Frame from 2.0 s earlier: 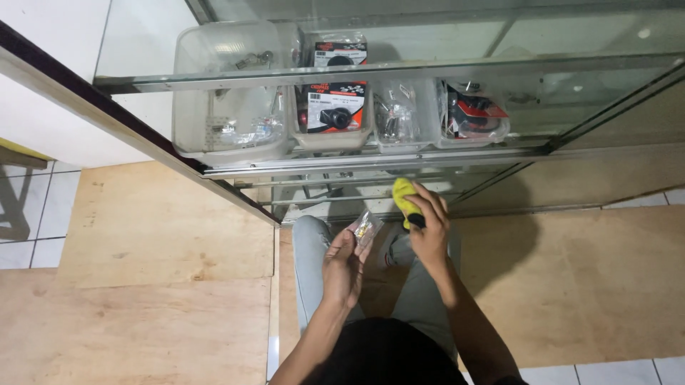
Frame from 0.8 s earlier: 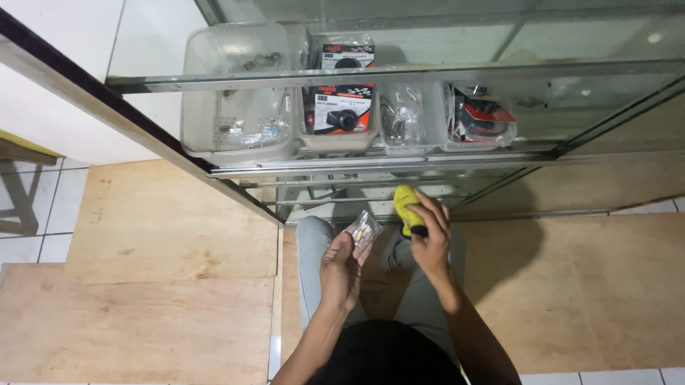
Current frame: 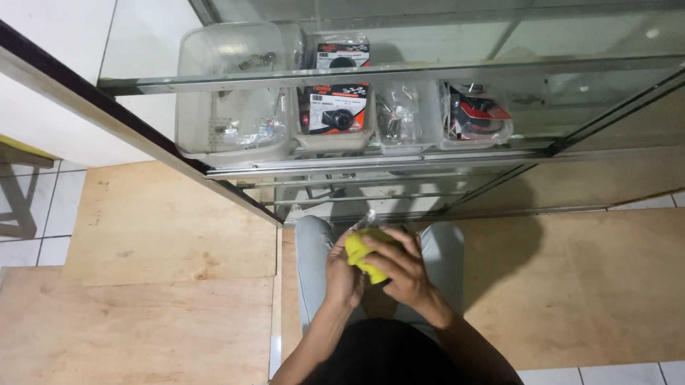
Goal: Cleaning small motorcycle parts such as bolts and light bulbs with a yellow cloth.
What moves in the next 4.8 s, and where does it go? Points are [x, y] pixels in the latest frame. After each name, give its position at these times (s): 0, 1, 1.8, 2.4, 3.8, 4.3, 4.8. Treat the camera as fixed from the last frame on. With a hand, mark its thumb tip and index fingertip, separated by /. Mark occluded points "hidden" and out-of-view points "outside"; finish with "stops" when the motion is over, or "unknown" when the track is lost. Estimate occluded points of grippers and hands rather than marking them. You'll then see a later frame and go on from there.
yellow cloth with black edge: [366, 255] [387, 235] [368, 251] [374, 244] [422, 218] [396, 278] [391, 273]
small clear bag of bolts: [366, 221] [359, 229] [369, 222] hidden [361, 231] [373, 254] [367, 262]
left hand: [350, 235]/[360, 230] [343, 233]/[353, 223] [353, 242]/[360, 231] [353, 240]/[358, 234] [343, 236]/[352, 228] [367, 261]/[376, 257] [362, 246]/[367, 258]
right hand: [369, 261]/[361, 256] [391, 241]/[386, 235] [366, 256]/[365, 250] [368, 252]/[370, 245] [426, 217]/[428, 199] [406, 281]/[383, 248] [395, 279]/[380, 257]

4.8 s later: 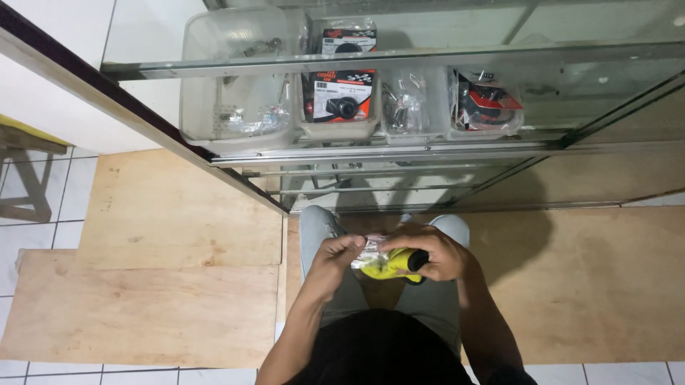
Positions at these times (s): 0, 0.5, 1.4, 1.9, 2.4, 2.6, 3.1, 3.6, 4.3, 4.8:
yellow cloth with black edge: [394, 264] [362, 244] [368, 238] [366, 248] [376, 239] [367, 241] [370, 238] [366, 241] [368, 241] [369, 233]
small clear bag of bolts: [370, 252] [361, 214] [349, 218] [351, 218] [351, 225] [345, 224] [344, 225] [340, 219] stops
left hand: [366, 237]/[370, 249] [343, 233]/[356, 225] [338, 229]/[352, 219] [340, 233]/[355, 224] [342, 236]/[353, 225] [332, 231]/[348, 217] [329, 225]/[344, 213] [320, 223]/[335, 217] [318, 216]/[334, 207] [320, 221]/[337, 211]
right hand: [398, 270]/[384, 248] [366, 254]/[350, 242] [376, 261]/[367, 236] [374, 276]/[363, 246] [379, 247]/[374, 236] [387, 256]/[363, 239] [377, 246]/[364, 237] [377, 255]/[360, 241] [374, 254]/[364, 240] [375, 250]/[366, 230]

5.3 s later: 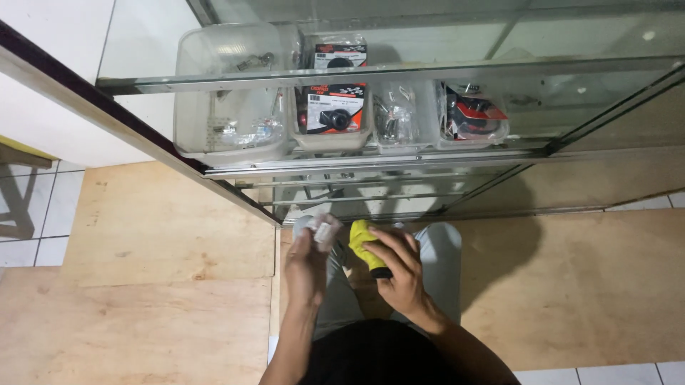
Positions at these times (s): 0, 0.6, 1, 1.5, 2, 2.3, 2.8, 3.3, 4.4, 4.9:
yellow cloth with black edge: [366, 247] [367, 243] [377, 247] [419, 246] [431, 243] [428, 242] [415, 243] [404, 246] [413, 255] [379, 267]
small clear bag of bolts: [325, 230] [347, 243] [338, 230] [394, 138] hidden hidden hidden hidden hidden hidden
small clear light bulb: [245, 63] [245, 63] [245, 63] [245, 63] [245, 63] [245, 63] [245, 63] hidden [234, 180] hidden
left hand: [305, 228]/[322, 216] [340, 235]/[354, 232] [318, 225]/[337, 211] [394, 140]/[395, 134] [382, 104]/[380, 102] [384, 104]/[385, 105] [321, 140]/[329, 133] [227, 64]/[226, 64] [240, 185]/[247, 184] [371, 272]/[377, 265]
right hand: [375, 255]/[359, 245] [375, 252]/[360, 241] [385, 261]/[376, 245] [416, 261]/[420, 244] [426, 257]/[434, 239] [424, 257]/[431, 239] [414, 258]/[417, 241] [400, 258]/[404, 240] [408, 265]/[415, 248] [368, 270]/[371, 277]

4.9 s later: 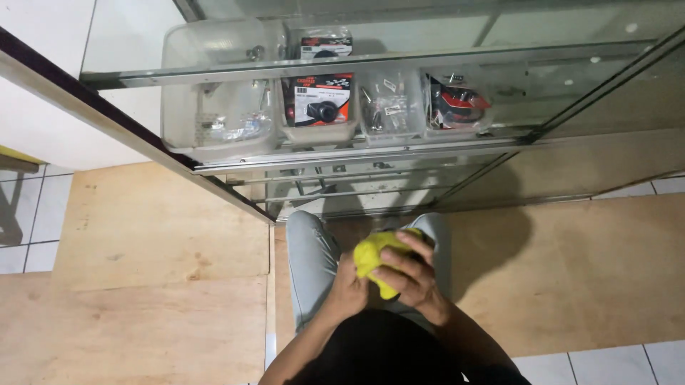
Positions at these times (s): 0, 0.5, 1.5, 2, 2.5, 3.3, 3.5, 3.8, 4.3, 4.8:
yellow cloth with black edge: [379, 260] [375, 271] [389, 243] [403, 216] [405, 203] [374, 261] [397, 206] [369, 265] [370, 255] [380, 272]
left hand: [370, 265]/[376, 258] [362, 261]/[373, 274] [368, 252]/[362, 254] [356, 253]/[365, 261] [356, 254]/[354, 279] [363, 261]/[372, 269] [365, 258]/[373, 276] [377, 260]/[372, 258] [370, 262]/[366, 246] [354, 247]/[360, 271]
right hand: [368, 263]/[371, 269] [366, 280]/[364, 279] [387, 273]/[388, 243] [402, 227]/[405, 212] [405, 213]/[410, 200] [361, 277]/[371, 268] [396, 214]/[398, 202] [359, 278]/[362, 271] [376, 268]/[364, 260] [361, 276]/[377, 276]

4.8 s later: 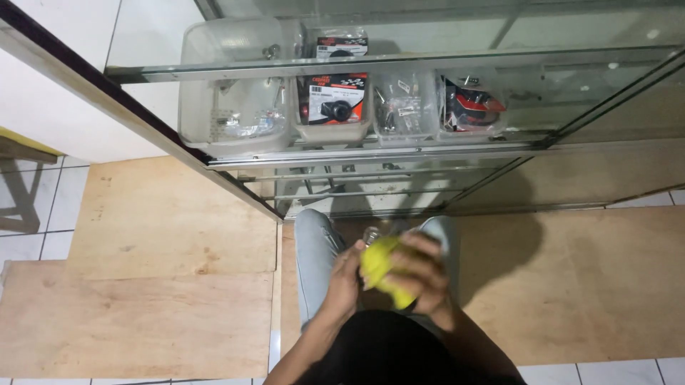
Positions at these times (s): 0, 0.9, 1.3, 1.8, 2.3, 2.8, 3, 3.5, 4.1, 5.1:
yellow cloth with black edge: [385, 269] [386, 223] [390, 253] [413, 260] [419, 252] [421, 245] [397, 253] [380, 254] [386, 284] [383, 274]
small clear light bulb: [371, 236] [382, 273] [370, 256] [357, 236] [359, 240] [374, 242] [370, 249] [370, 246] [370, 244] [369, 235]
left hand: [359, 245]/[366, 269] [367, 272]/[356, 293] [364, 253]/[375, 272] [345, 243]/[356, 268] [345, 246]/[354, 271] [373, 252]/[371, 267] [373, 252]/[364, 260] [370, 259]/[366, 250] [356, 250]/[363, 277] [360, 245]/[369, 265]
right hand: [366, 274]/[382, 274] [387, 229]/[386, 216] [387, 265]/[390, 257] [420, 269]/[419, 258] [429, 264]/[425, 251] [425, 256]/[424, 241] [395, 273]/[393, 256] [387, 269]/[379, 254] [393, 294]/[387, 278] [380, 286]/[380, 269]

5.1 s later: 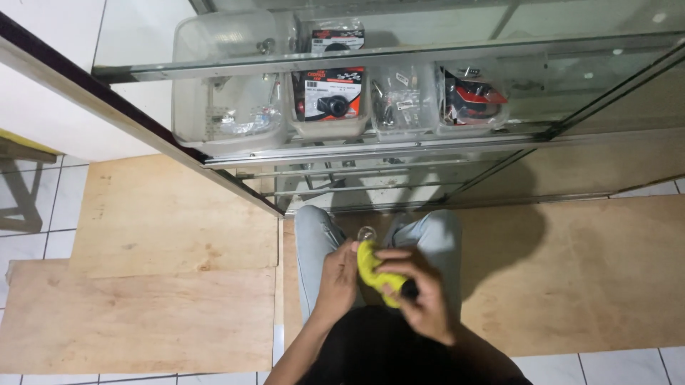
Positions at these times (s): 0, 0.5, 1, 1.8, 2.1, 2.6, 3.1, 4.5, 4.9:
yellow cloth with black edge: [380, 275] [378, 283] [386, 280] [387, 254] [420, 250] [423, 254] [420, 241] [407, 253] [422, 245]
left hand: [357, 245]/[366, 265] [357, 244]/[366, 262] [363, 250]/[370, 258] [370, 255]/[366, 238] [375, 250]/[375, 255] [360, 244]/[368, 268] [358, 239]/[368, 266] [372, 249]/[375, 265] [375, 247]/[370, 249]
right hand: [377, 286]/[378, 270] [383, 298]/[376, 280] [392, 291]/[385, 275] [386, 271]/[391, 256] [427, 262]/[424, 245] [429, 266]/[428, 248] [424, 250]/[423, 236] [412, 267]/[413, 248] [432, 254]/[427, 238]

